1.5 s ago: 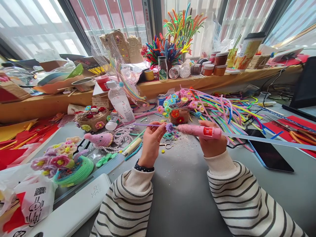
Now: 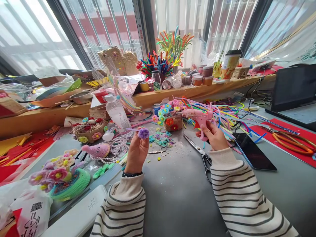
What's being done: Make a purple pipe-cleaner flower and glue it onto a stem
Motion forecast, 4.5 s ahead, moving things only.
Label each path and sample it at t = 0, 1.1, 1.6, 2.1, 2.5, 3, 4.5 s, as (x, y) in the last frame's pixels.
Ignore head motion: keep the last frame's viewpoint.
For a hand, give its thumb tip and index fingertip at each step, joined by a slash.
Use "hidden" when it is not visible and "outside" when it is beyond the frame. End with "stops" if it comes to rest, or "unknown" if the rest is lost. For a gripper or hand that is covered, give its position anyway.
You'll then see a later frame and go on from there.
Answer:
purple pipe-cleaner flower: (144, 134) (146, 134) (146, 134) (147, 133) (149, 132) (150, 132) (153, 133)
pink hot glue gun: (200, 118) (200, 118) (192, 134) (192, 136) stops
left hand: (140, 134)/(139, 125) (143, 132)/(142, 126) (142, 131)/(140, 124) (143, 132)/(141, 125) (145, 132)/(143, 130) (147, 133)/(145, 132) (149, 134)/(146, 131)
right hand: (202, 126)/(200, 123) (199, 133)/(198, 122) (196, 138)/(193, 136) unknown

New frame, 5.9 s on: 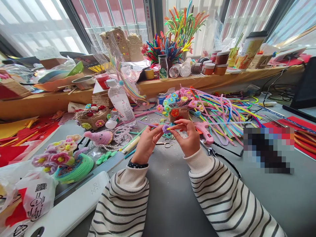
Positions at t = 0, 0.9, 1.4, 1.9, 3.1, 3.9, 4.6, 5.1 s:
right hand: (172, 130)/(176, 123) (172, 131)/(175, 124) (173, 131)/(174, 125) (173, 132)/(172, 127) stops

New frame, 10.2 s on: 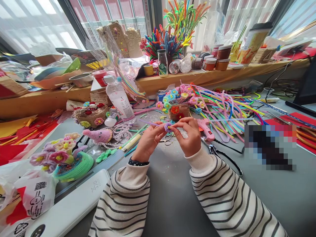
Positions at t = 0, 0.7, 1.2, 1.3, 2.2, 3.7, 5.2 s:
purple pipe-cleaner flower: (167, 126) (168, 127) (167, 125) (167, 124) (163, 123) (153, 124) (163, 121)
left hand: (165, 126)/(163, 123) (165, 126)/(163, 124) (164, 125)/(161, 123) (163, 124)/(161, 123) (157, 122)/(156, 117) (156, 122)/(154, 119) (157, 126)/(160, 121)
right hand: (173, 127)/(172, 127) (173, 127)/(172, 127) (179, 124)/(177, 124) (178, 125)/(175, 123) (181, 124)/(178, 118) (164, 133)/(163, 134) (161, 131)/(156, 126)

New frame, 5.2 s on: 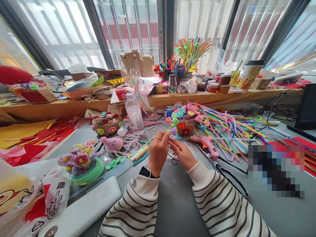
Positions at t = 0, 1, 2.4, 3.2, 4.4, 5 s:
left hand: (167, 138)/(170, 134) (172, 139)/(174, 140) (163, 133)/(166, 132) (168, 135)/(168, 133) stops
right hand: (170, 143)/(166, 139) (175, 136)/(171, 135) (175, 137)/(173, 136) (177, 138)/(177, 137) stops

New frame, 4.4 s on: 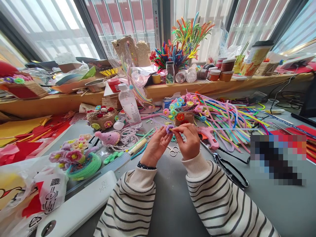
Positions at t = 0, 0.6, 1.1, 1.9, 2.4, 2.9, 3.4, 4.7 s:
purple pipe-cleaner flower: (169, 129) (169, 129) (168, 129) (132, 118) (137, 120) (124, 122) (139, 119) (146, 127)
small yellow flower center: hidden hidden hidden (133, 118) (138, 120) (125, 121) (141, 120) (147, 126)
cream stick-shaped lighter: (138, 147) (138, 147) (138, 147) (138, 147) (139, 144) (141, 141) (160, 142) (169, 139)
left hand: (166, 128)/(165, 126) (165, 129)/(165, 126) (164, 128)/(163, 126) (127, 122)/(127, 118) (132, 121)/(132, 121) (120, 119)/(119, 120) (133, 119)/(132, 120) (145, 124)/(144, 127)
right hand: (175, 131)/(172, 131) (174, 131)/(172, 131) (175, 130)/(174, 130) (167, 148)/(164, 147) (139, 146)/(138, 146) (145, 142)/(145, 141) (162, 143)/(161, 142) (170, 131)/(164, 135)

